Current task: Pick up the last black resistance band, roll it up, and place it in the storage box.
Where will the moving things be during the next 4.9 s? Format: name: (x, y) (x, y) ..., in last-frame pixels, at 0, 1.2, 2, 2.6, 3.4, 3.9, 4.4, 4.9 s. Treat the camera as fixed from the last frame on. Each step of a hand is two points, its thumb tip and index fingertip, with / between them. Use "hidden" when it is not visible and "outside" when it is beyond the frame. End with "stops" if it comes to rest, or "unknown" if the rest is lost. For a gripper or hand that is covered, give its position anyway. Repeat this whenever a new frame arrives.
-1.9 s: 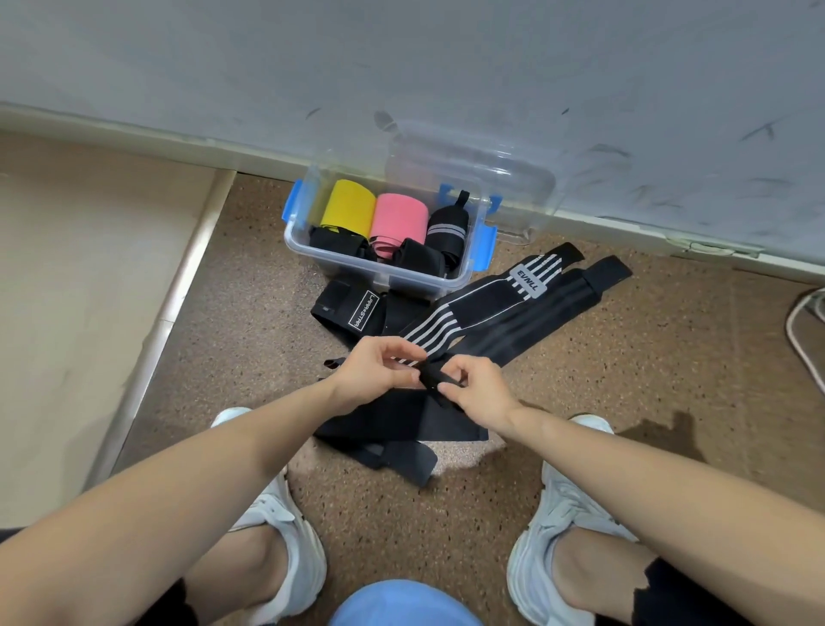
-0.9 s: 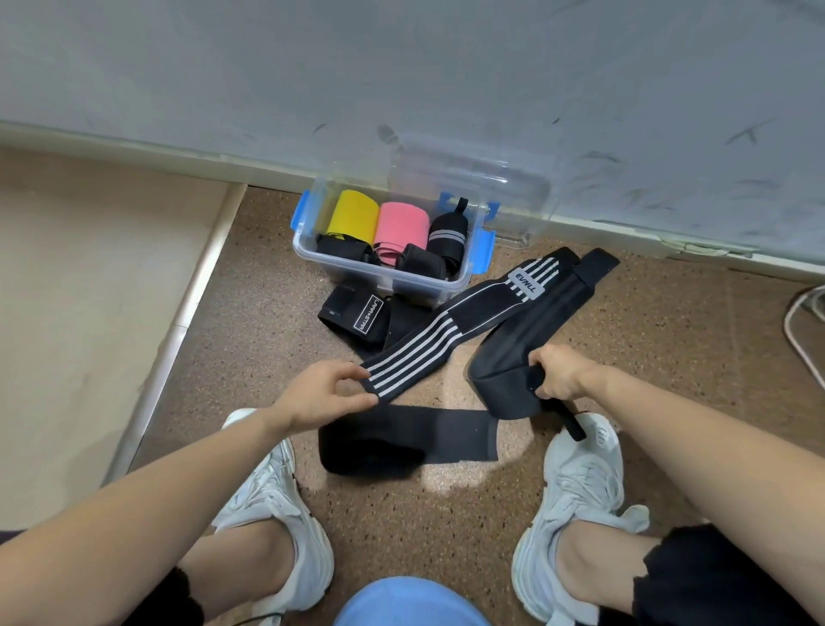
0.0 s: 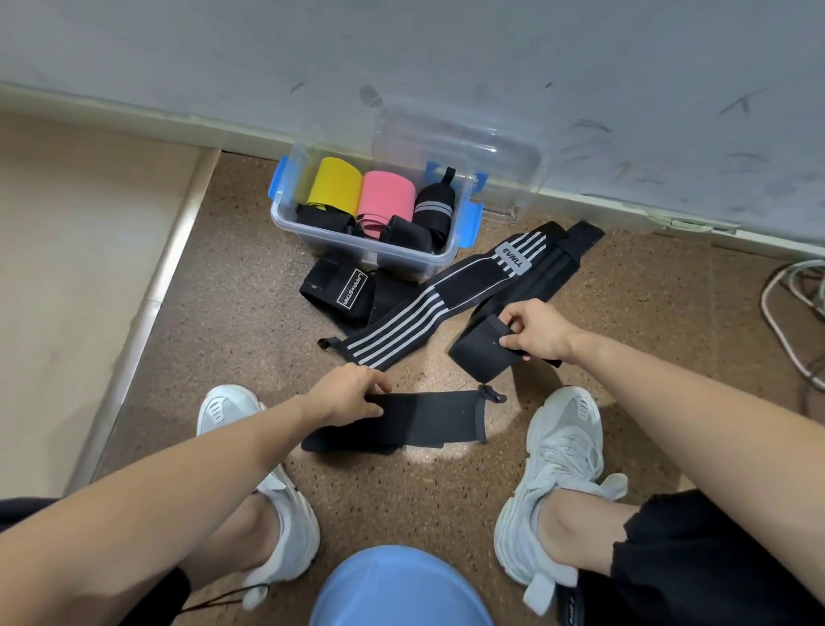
black wrap band with white logo: (400, 421) (332, 384) (386, 392) (423, 359) (427, 305) (426, 216) (460, 57) outside
black wrap band with white logo: (518, 306) (529, 296) (513, 310) (514, 310) (529, 287) (589, 242) (650, 53) (557, 74)
left hand: (381, 411)/(387, 391) (354, 388)/(366, 374) (387, 395)/(356, 371) (439, 323)/(445, 305) (434, 253)/(420, 215) (431, 92)/(423, 90) outside outside
right hand: (502, 340)/(502, 335) (455, 328)/(462, 326) (473, 383)/(473, 379) (574, 271)/(586, 273) (557, 185)/(568, 189) (602, 36)/(660, 3) outside outside

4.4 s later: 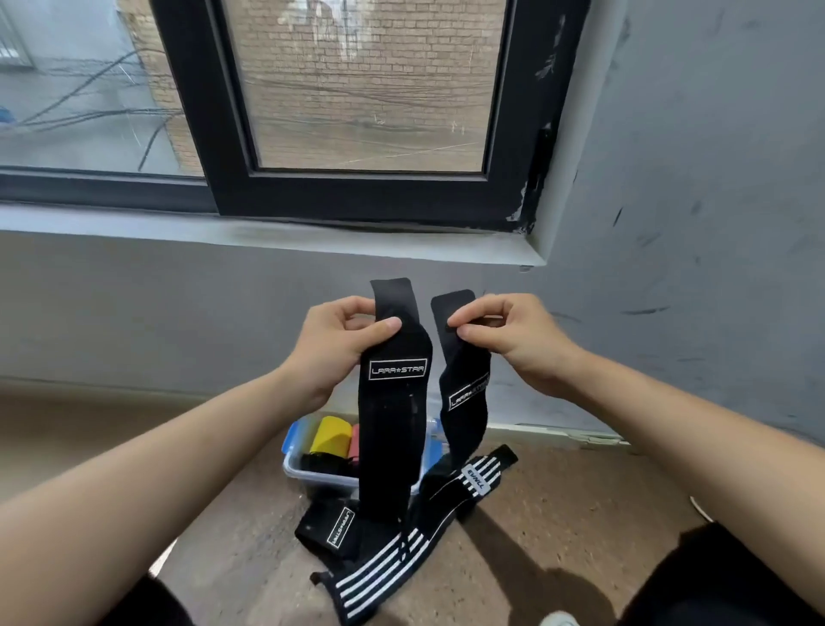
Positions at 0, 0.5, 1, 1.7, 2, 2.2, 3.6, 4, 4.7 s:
black wrap band with white logo: (393, 407) (383, 388) (387, 381) (391, 351) (390, 352) (390, 352) (436, 391) (427, 376) (410, 402)
black wrap band with white logo: (465, 394) (437, 399) (447, 386) (421, 425) (420, 428) (418, 423) (466, 436) (468, 429) (430, 465)
left hand: (396, 325)/(394, 318) (385, 306)/(385, 304) (372, 334)/(375, 336) (382, 312)/(386, 312) (386, 313)/(390, 311) (384, 312)/(390, 311) (414, 363)/(425, 339) (392, 359)/(376, 371) (400, 369)/(406, 361)
right hand: (460, 333)/(451, 326) (413, 321)/(416, 318) (446, 316)/(436, 306) (419, 341)/(424, 332) (418, 341)/(423, 330) (415, 339)/(421, 324) (431, 378)/(415, 358) (451, 366)/(444, 354) (412, 387)/(402, 368)

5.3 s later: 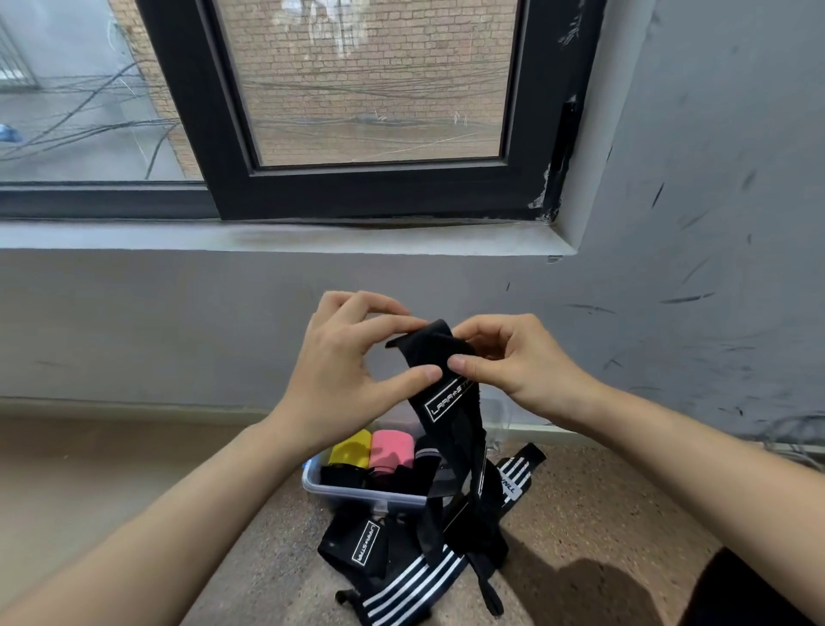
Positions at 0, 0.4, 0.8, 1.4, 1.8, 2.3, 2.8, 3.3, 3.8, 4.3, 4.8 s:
black wrap band with white logo: (445, 394) (435, 397) (427, 400) (426, 396) (436, 394) (430, 384) (429, 385) (433, 384) (405, 359) (444, 376) (438, 388)
black wrap band with white logo: (470, 497) (457, 490) (451, 495) (452, 495) (442, 495) (450, 484) (438, 486) (430, 482) (428, 437) (426, 443) (433, 435)
left hand: (433, 362)/(421, 325) (421, 347)/(423, 331) (409, 327)/(405, 315) (405, 324)/(404, 316) (437, 366)/(435, 323) (421, 343)/(417, 314) (428, 341)/(417, 307) (425, 357)/(422, 329) (411, 313)/(403, 300) (417, 346)/(443, 318) (440, 354)/(431, 314)
right hand: (450, 362)/(443, 350) (446, 364)/(448, 322) (430, 375)/(424, 325) (433, 365)/(430, 326) (450, 347)/(437, 312) (445, 364)/(437, 307) (435, 364)/(436, 321) (450, 353)/(440, 324) (430, 362)/(433, 304) (452, 341)/(451, 298) (458, 349)/(452, 314)

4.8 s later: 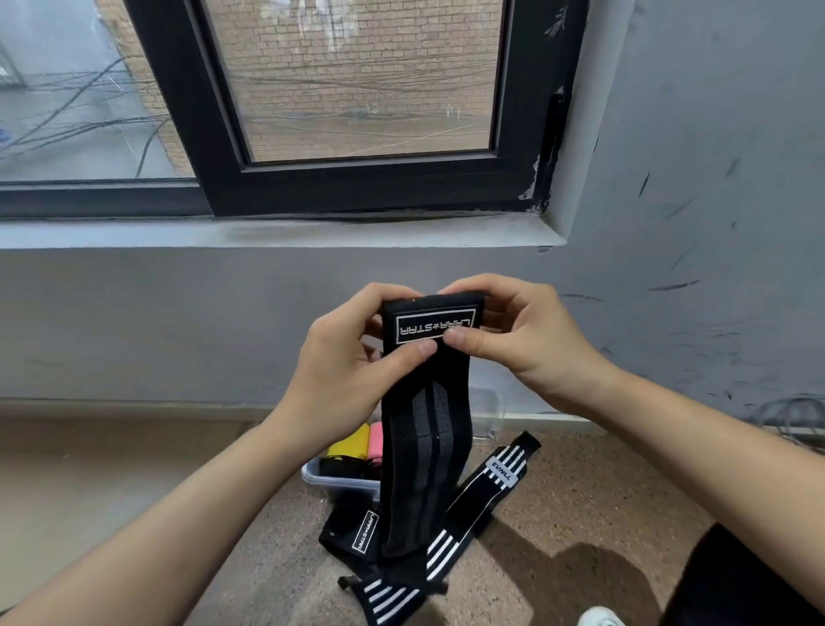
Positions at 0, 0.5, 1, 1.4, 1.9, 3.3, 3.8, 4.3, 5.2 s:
black wrap band with white logo: (429, 374) (435, 371) (440, 370) (441, 366) (428, 355) (421, 360) (434, 356) (427, 359) (438, 353)
black wrap band with white logo: (425, 419) (438, 416) (439, 409) (447, 418) (428, 395) (425, 387) (439, 402) (432, 391) (439, 375)
left hand: (430, 342)/(422, 303) (428, 334)/(424, 299) (433, 326)/(425, 326) (420, 344)/(417, 313) (417, 345)/(408, 297) (418, 345)/(408, 291) (431, 361)/(416, 303) (423, 338)/(422, 318) (448, 343)/(405, 282)
right hand: (448, 337)/(442, 303) (449, 324)/(439, 292) (453, 330)/(445, 300) (446, 352)/(437, 317) (454, 329)/(436, 287) (449, 314)/(423, 299) (451, 344)/(440, 289) (442, 360)/(428, 295) (454, 315)/(446, 292)

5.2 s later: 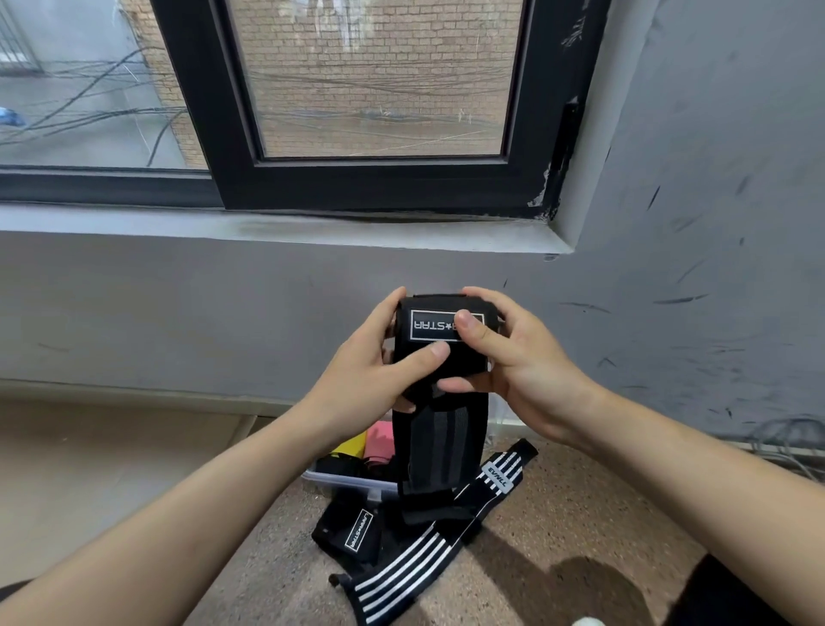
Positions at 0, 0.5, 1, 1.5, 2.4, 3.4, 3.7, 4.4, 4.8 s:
black wrap band with white logo: (442, 355) (437, 363) (427, 355) (434, 355) (424, 353) (430, 345) (438, 345) (433, 346) (441, 355)
black wrap band with white logo: (442, 377) (442, 385) (427, 364) (436, 374) (424, 366) (427, 359) (438, 351) (432, 354) (440, 368)
left hand: (453, 345)/(412, 283) (434, 358)/(429, 318) (426, 364)/(416, 292) (435, 376)/(425, 297) (435, 354)/(412, 295) (418, 330)/(423, 306) (436, 341)/(395, 279) (447, 332)/(425, 302) (451, 346)/(433, 307)
right hand: (459, 318)/(453, 295) (442, 362)/(440, 298) (450, 324)/(419, 319) (447, 345)/(437, 316) (452, 323)/(430, 318) (447, 348)/(468, 260) (434, 364)/(485, 272) (475, 301)/(437, 323) (458, 310)/(442, 318)

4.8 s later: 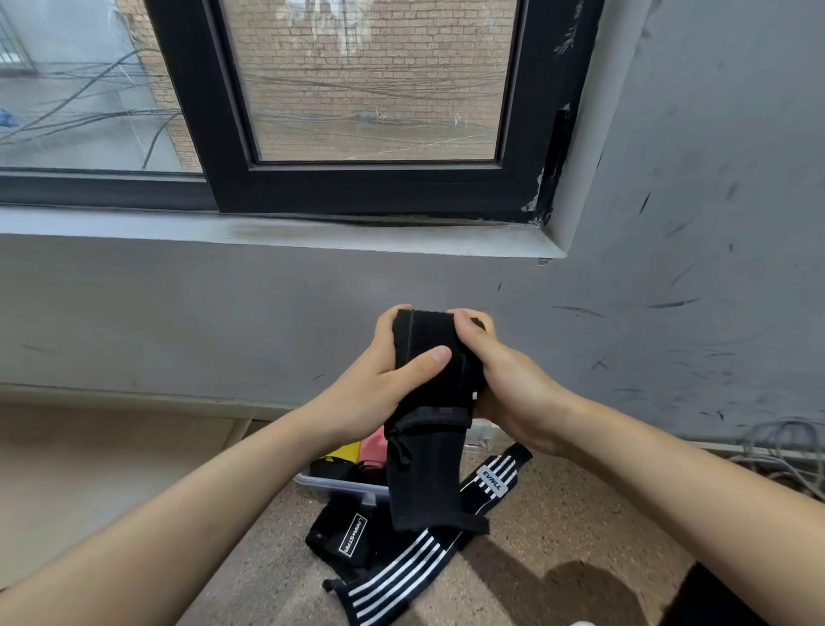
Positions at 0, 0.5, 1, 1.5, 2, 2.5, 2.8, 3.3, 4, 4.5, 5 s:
black wrap band with white logo: (434, 359) (428, 347) (434, 338) (434, 336) (432, 336) (438, 342) (425, 352) (420, 378) (366, 415) (349, 427) (356, 442)
black wrap band with white logo: (433, 372) (427, 357) (434, 346) (434, 347) (432, 345) (438, 348) (425, 352) (420, 378) (366, 415) (349, 427) (356, 442)
left hand: (444, 350)/(426, 311) (428, 363)/(412, 306) (436, 378)/(408, 303) (419, 338)/(425, 321) (415, 354)/(410, 307) (424, 367)/(417, 312) (418, 356)/(409, 316) (414, 411)/(404, 326) (360, 411)/(345, 396) (340, 431)/(330, 422) (338, 457)/(335, 429)
right hand: (451, 314)/(435, 321) (457, 356)/(442, 306) (459, 347)/(444, 308) (460, 356)/(452, 299) (464, 340)/(443, 297) (465, 347)/(451, 305) (448, 384)/(443, 312) (438, 397)/(429, 349) (371, 419)/(379, 390) (357, 426)/(354, 407) (363, 429)/(352, 419)

